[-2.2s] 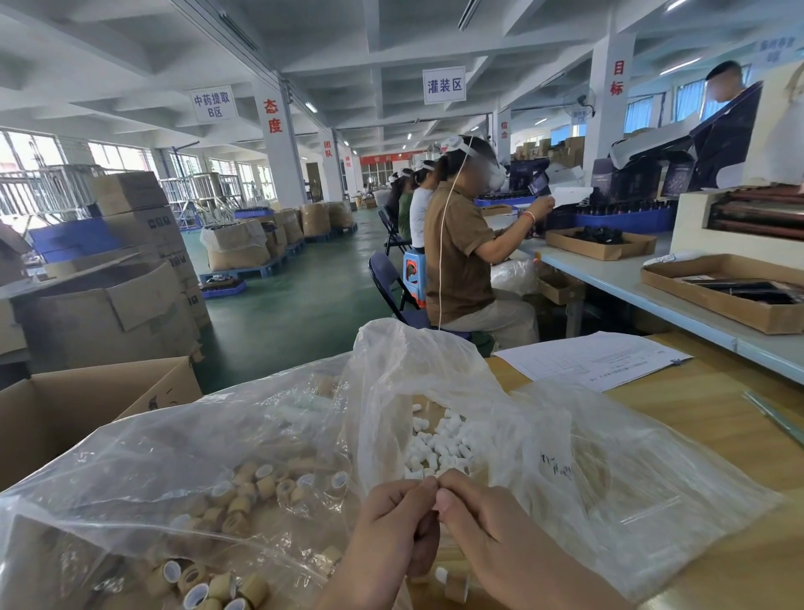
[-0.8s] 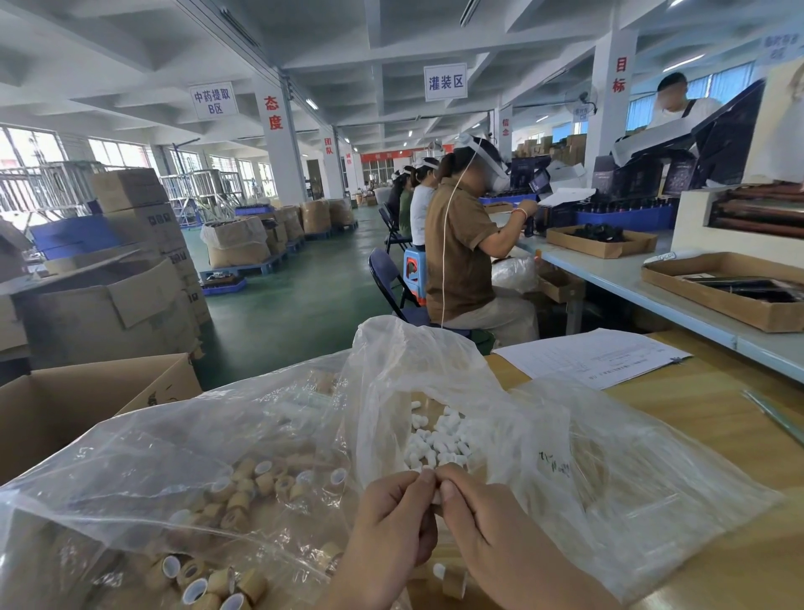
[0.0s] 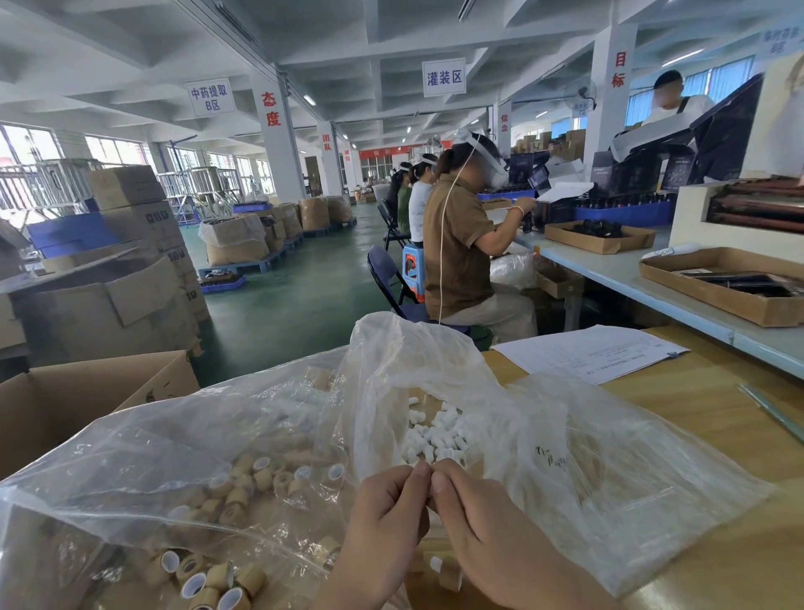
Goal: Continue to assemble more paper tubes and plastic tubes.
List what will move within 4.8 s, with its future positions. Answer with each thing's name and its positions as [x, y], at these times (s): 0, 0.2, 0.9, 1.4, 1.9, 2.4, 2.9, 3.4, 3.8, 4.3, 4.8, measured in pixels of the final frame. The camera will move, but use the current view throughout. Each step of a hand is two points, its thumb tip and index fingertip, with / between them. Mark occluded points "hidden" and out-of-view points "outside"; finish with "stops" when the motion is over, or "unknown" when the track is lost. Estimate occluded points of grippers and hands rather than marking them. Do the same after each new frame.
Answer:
dropper with tan collar and white bulb: hidden hidden [405, 477] [415, 485] [417, 498] [415, 526] stops
large clear bag of tan collars: [199, 489] [199, 489] [199, 489] [199, 489] [202, 500] [213, 500] stops
left hand: [422, 462]/[421, 519] [424, 464]/[420, 519] [387, 453]/[391, 502] [398, 463]/[404, 512] [262, 468]/[273, 497] [276, 493]/[247, 434] [290, 492]/[260, 508] [298, 488]/[311, 495] [301, 492]/[309, 477] [304, 492]/[308, 492] [405, 456]/[396, 455]
right hand: [433, 478]/[425, 500] [435, 475]/[433, 506] [444, 474]/[452, 510] [447, 473]/[462, 524] [459, 495]/[455, 512] [581, 453]/[584, 462] [573, 445]/[572, 464] [475, 450]/[463, 444] [441, 489]/[428, 461] [427, 498]/[427, 477] [445, 470]/[435, 427]

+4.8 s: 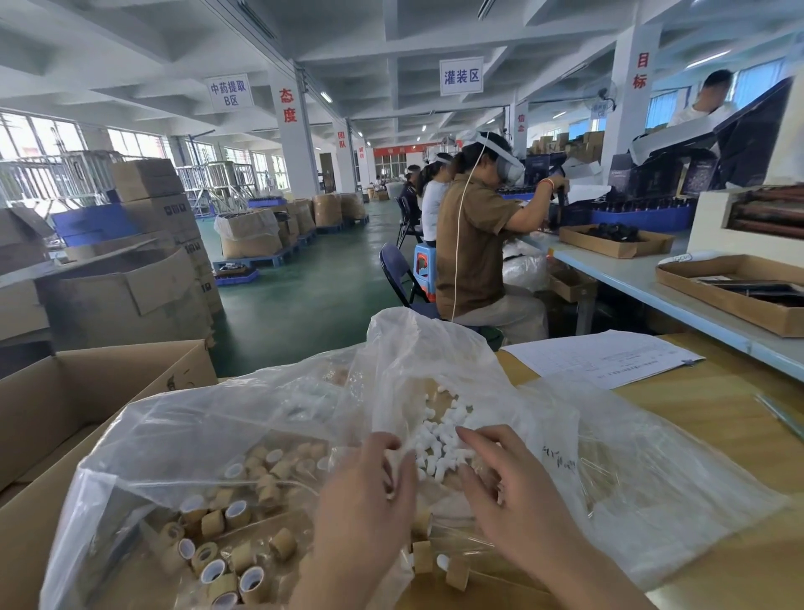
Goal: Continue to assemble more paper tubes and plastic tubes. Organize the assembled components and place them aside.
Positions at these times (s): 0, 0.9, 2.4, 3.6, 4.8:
left hand: [417, 449]/[408, 448] [426, 464]/[439, 479] [443, 472]/[439, 506] [411, 470]/[437, 448] [446, 467]/[434, 457]
right hand: [456, 465]/[446, 423] [480, 445]/[486, 477] [453, 472]/[472, 495] [470, 448]/[467, 471] [447, 475]/[437, 466]

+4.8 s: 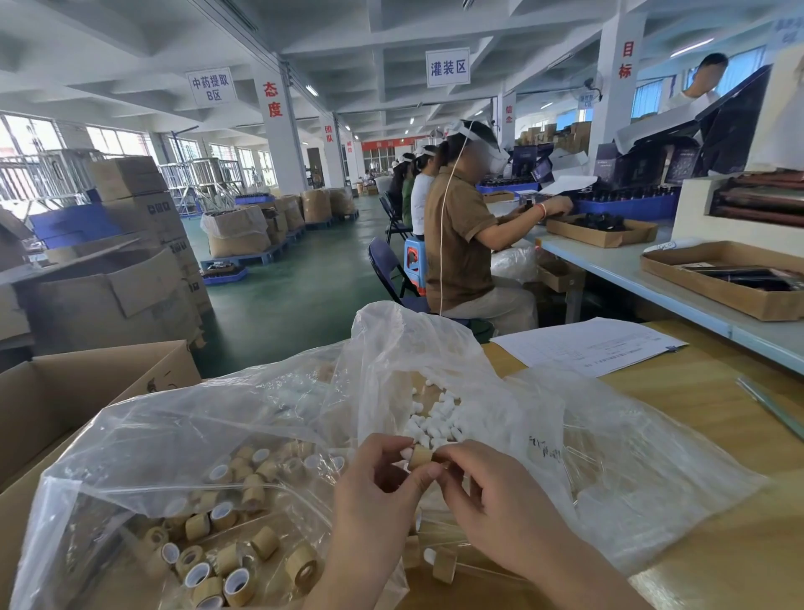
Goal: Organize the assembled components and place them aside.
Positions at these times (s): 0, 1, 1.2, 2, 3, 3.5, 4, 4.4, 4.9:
tan tube collar: [421, 458] [435, 485] [442, 490] hidden hidden hidden hidden [419, 471] [415, 466]
white rubber bulb: hidden hidden hidden hidden hidden hidden [425, 480] [419, 474] [412, 467]
left hand: [430, 461]/[418, 451] [424, 459]/[446, 507] [434, 468]/[423, 512] [437, 465]/[423, 513] [417, 449]/[427, 511] [419, 453]/[422, 511] [420, 454]/[399, 509] [398, 446]/[397, 497] [397, 447]/[403, 480]
right hand: [431, 469]/[422, 460] [416, 500]/[407, 467] [425, 508]/[425, 498] [432, 488]/[430, 502] [413, 475]/[404, 482] [419, 481]/[427, 502] [427, 467]/[421, 495] [448, 448]/[448, 480] [454, 442]/[480, 491]

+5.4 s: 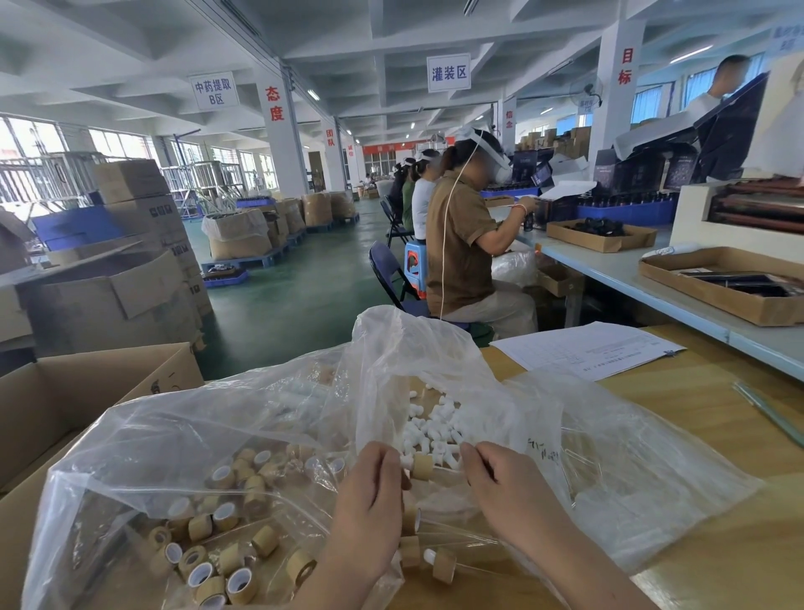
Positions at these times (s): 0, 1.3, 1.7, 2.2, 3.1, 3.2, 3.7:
tan tube collar: [422, 467] [410, 492] stops
white rubber bulb: [407, 462] [396, 489] stops
clear pipette tube: [448, 472] [448, 498] [448, 498] [448, 498] hidden hidden hidden
left hand: [389, 449]/[403, 474] [293, 490]/[267, 454] [287, 492]/[271, 486] [304, 469]/[295, 451] [301, 480]/[286, 487] [304, 481]/[290, 485] [283, 473]/[294, 465]
right hand: [459, 445]/[479, 489] [568, 449]/[578, 434] [572, 387]/[588, 394] [579, 397]/[583, 398] [442, 460]/[429, 451] [445, 456]/[434, 452] [441, 478]/[429, 464]

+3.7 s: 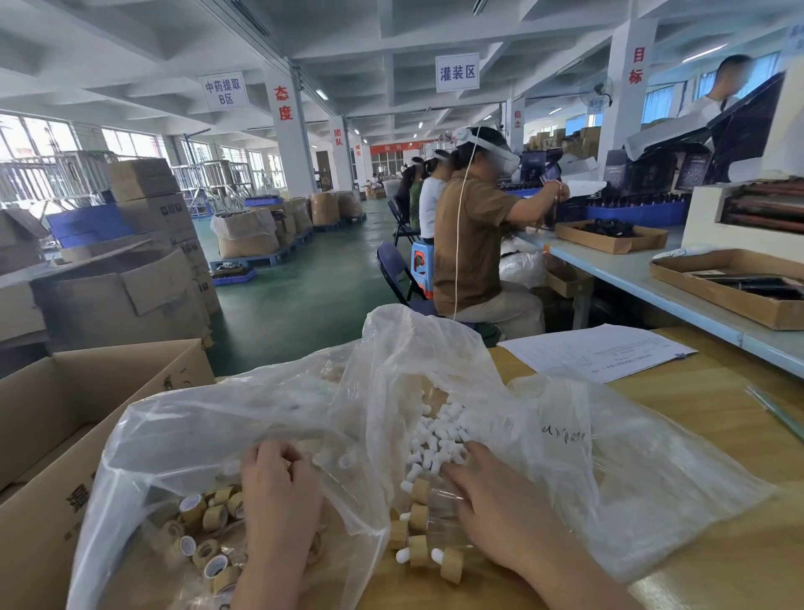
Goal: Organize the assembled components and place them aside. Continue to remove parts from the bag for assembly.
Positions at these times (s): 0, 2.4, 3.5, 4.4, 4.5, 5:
clear pipette tube: hidden hidden hidden [545, 398] [538, 414] [508, 475]
clear plastic bag with handwritten label: [622, 472] [640, 489] [610, 483] [625, 468] stops
left hand: [292, 469]/[303, 461] outside [525, 510]/[521, 486] [500, 510]/[504, 516] [517, 527]/[498, 527] [513, 503]/[496, 507]
right hand: [449, 477]/[437, 463] [566, 443]/[592, 486] [660, 452]/[679, 509] [506, 393]/[503, 408] [483, 427]/[487, 448] [497, 438]/[482, 438]

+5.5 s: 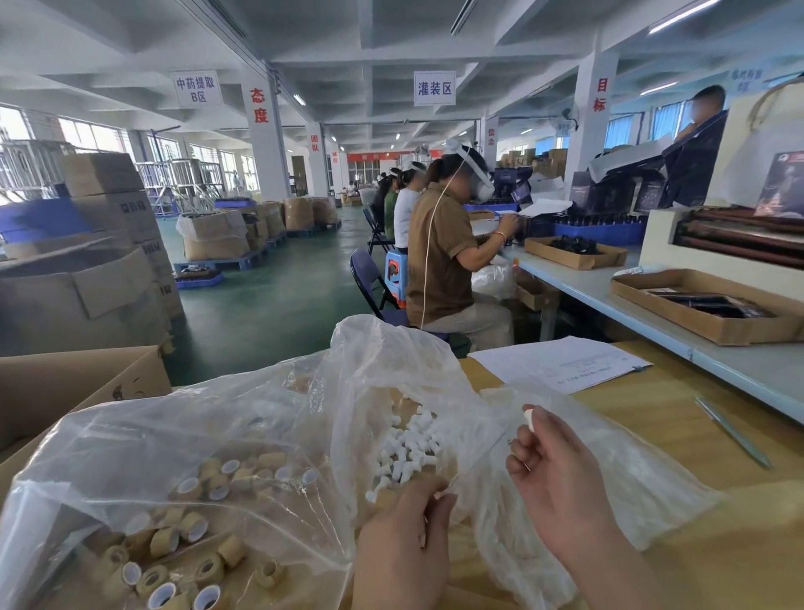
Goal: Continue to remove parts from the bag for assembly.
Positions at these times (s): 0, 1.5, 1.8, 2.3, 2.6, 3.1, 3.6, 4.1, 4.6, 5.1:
tan tube collar: hidden [419, 526] [419, 525] [418, 525] [418, 525] hidden hidden hidden [419, 506] [469, 461]
white rubber bulb: [530, 418] [460, 476] [454, 482] [451, 489] [453, 498] [453, 503] [450, 504] [451, 494] [452, 484] [452, 475]
left hand: [458, 505]/[452, 476] [442, 499]/[455, 493] [443, 502]/[454, 508] [441, 503]/[452, 511] [442, 501]/[451, 513] [443, 502]/[449, 525] [449, 503]/[455, 531] [434, 494]/[443, 513] [408, 472]/[438, 495] [438, 494]/[439, 501]
right hand: [526, 413]/[517, 413] [459, 463]/[448, 469] [459, 465]/[444, 475] [455, 473]/[442, 480] [454, 481]/[444, 490] [454, 484]/[447, 496] [449, 487]/[444, 499] [443, 481]/[433, 480] [419, 527]/[410, 526] [475, 450]/[467, 495]

